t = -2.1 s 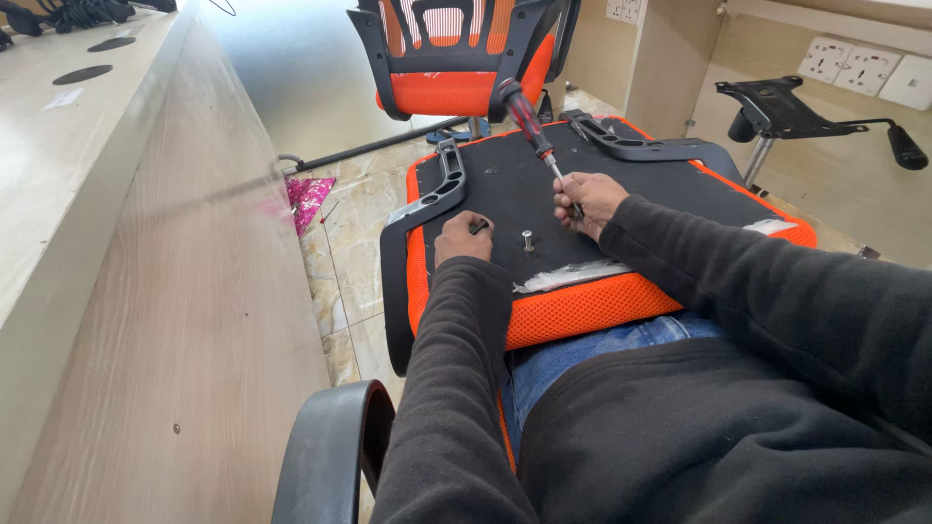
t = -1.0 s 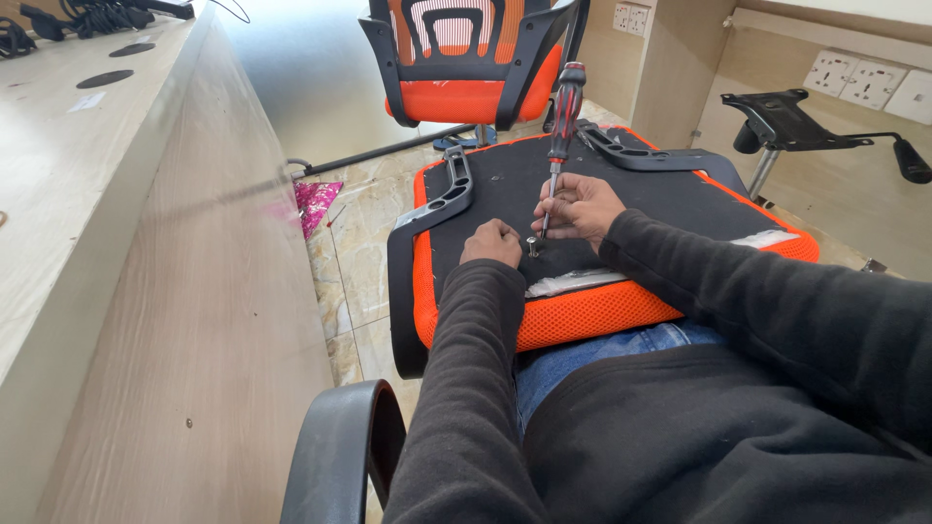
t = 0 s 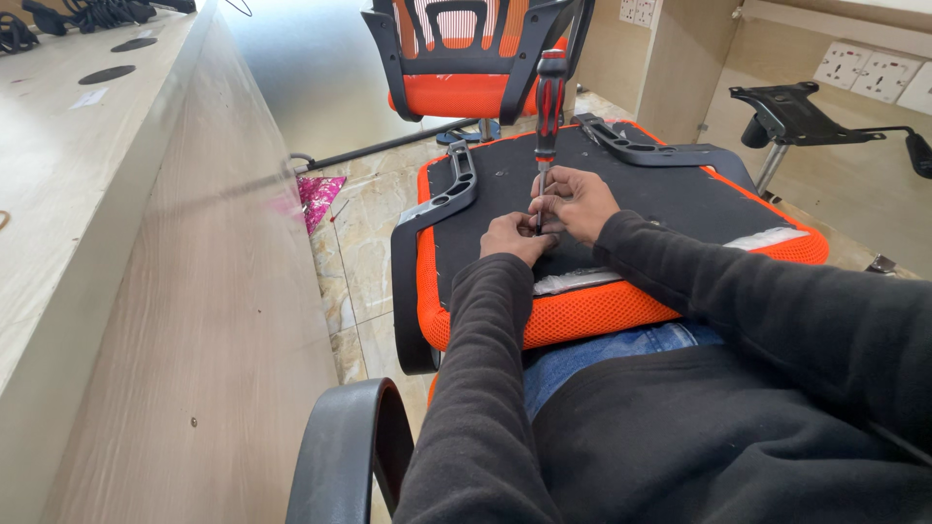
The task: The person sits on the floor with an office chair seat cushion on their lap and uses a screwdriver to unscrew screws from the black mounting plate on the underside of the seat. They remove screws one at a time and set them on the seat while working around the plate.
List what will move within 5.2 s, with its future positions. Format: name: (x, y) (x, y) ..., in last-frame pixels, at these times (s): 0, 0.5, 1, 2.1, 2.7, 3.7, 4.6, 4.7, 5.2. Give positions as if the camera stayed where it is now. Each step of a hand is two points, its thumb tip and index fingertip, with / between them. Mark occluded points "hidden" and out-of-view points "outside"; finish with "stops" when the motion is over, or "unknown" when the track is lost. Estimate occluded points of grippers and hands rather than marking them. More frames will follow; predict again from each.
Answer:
red and black screwdriver: (546, 143) (542, 144) (541, 148) (535, 150) (524, 153) (525, 154) (533, 152) stops

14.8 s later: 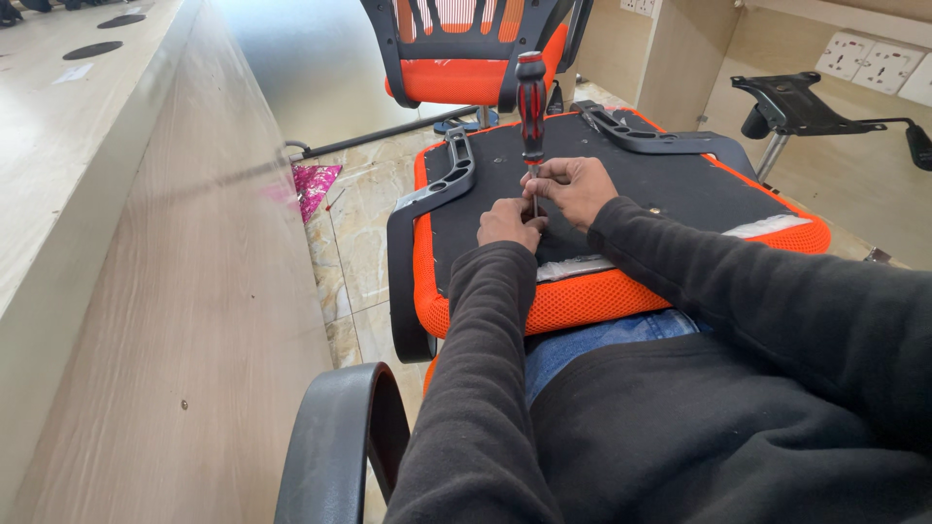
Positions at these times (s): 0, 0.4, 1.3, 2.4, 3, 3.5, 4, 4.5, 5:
red and black screwdriver: (533, 147) (533, 148) (534, 149) (534, 152) (532, 150) (536, 152) (534, 153) (581, 128) (675, 124)
left hand: (543, 224)/(538, 215) (540, 227)/(538, 218) (541, 226)/(538, 216) (546, 226)/(538, 217) (538, 224)/(537, 216) (541, 230)/(535, 222) (540, 230)/(532, 218) (546, 206)/(540, 207) (639, 188)/(638, 189)
right hand: (526, 183)/(522, 180) (528, 187)/(531, 182) (528, 190)/(531, 183) (528, 187)/(525, 181) (527, 184)/(523, 176) (529, 190)/(532, 184) (533, 190)/(535, 185) (569, 168)/(567, 169) (668, 160)/(663, 162)

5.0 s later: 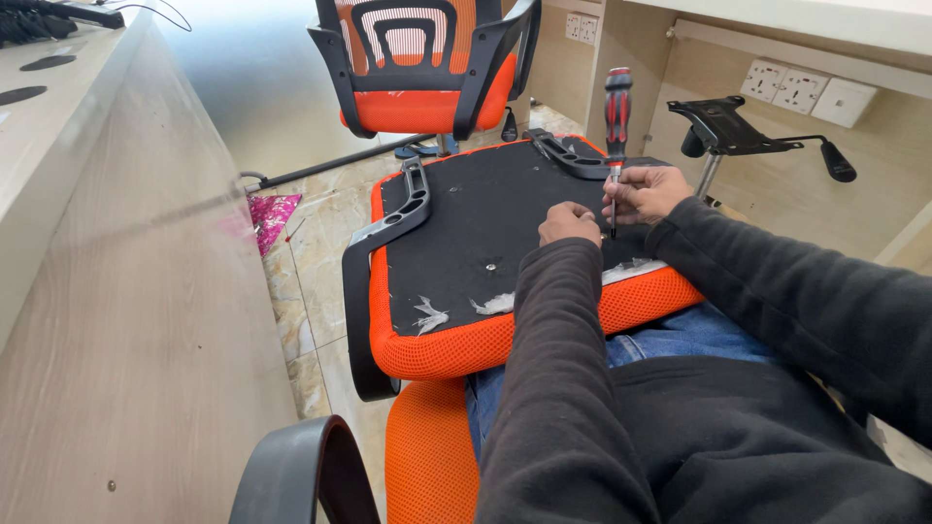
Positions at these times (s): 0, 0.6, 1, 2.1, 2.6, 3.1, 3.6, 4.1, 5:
red and black screwdriver: (616, 151) (611, 151) (609, 151) (602, 156) (599, 157) (597, 159) (602, 155) (587, 158) (595, 156)
left hand: (587, 214)/(587, 215) (592, 223)/(592, 219) (592, 231)/(595, 221) (609, 230)/(588, 219) stops
right hand: (613, 185)/(609, 188) (607, 183)/(601, 186) (605, 186)/(598, 189) (604, 159)/(590, 168) (613, 155)/(587, 163) (618, 150)/(582, 176) (597, 183)/(592, 175) (591, 193)/(592, 187) (590, 188)/(586, 187)

